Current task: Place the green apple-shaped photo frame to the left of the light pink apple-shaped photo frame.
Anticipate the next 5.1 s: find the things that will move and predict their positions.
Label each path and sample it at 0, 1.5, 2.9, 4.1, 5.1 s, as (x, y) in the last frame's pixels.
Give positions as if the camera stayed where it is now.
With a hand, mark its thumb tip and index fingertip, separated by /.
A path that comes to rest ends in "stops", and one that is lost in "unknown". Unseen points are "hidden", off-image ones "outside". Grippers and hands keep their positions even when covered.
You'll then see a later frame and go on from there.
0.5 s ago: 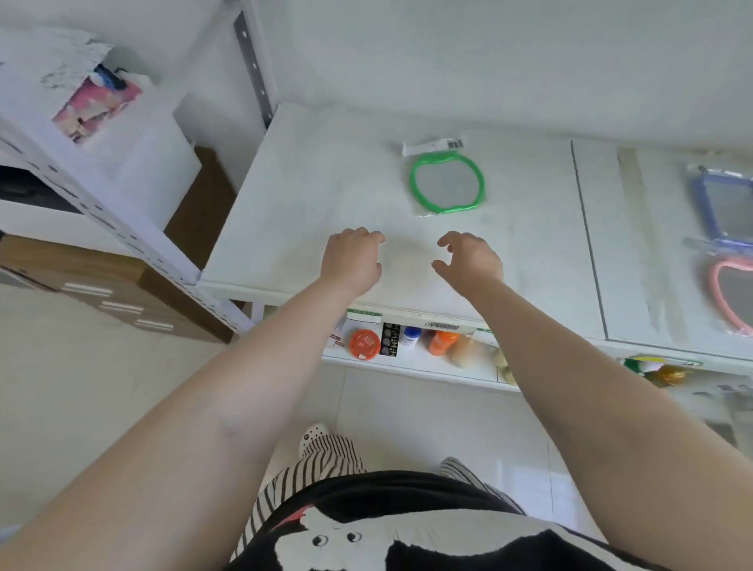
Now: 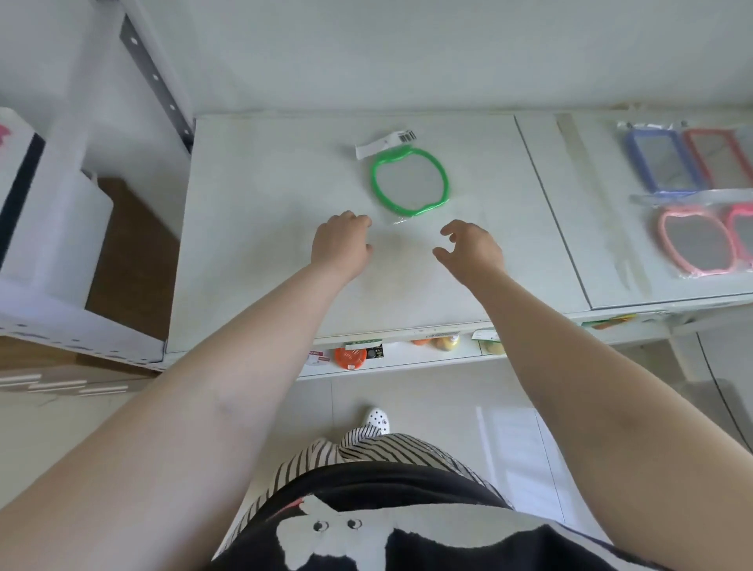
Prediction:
green apple-shaped photo frame: (409, 181) (404, 209) (638, 344) (630, 239) (633, 246)
left hand: (363, 241)/(365, 220) (374, 214)/(367, 202) (589, 318)/(596, 315) (604, 216)/(602, 209) (641, 218)/(623, 195)
right hand: (440, 246)/(446, 229) (439, 217)/(448, 206) (699, 366)/(695, 359) (673, 258)/(683, 255) (698, 248)/(708, 246)

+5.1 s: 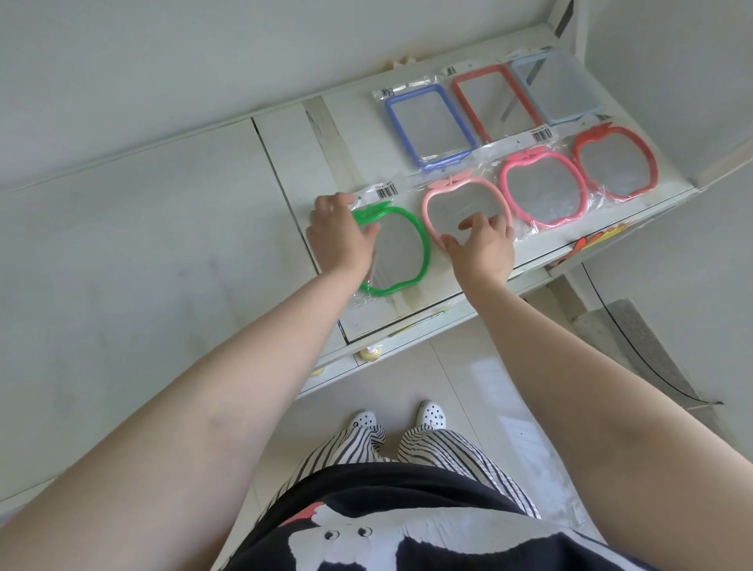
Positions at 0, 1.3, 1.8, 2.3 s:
left hand: (373, 221)/(348, 198) (470, 223)/(431, 190) (480, 235)/(437, 198) (515, 232)/(486, 189)
right hand: (449, 235)/(465, 226) (531, 200)/(549, 176) (522, 210)/(526, 206) (574, 190)/(583, 155)

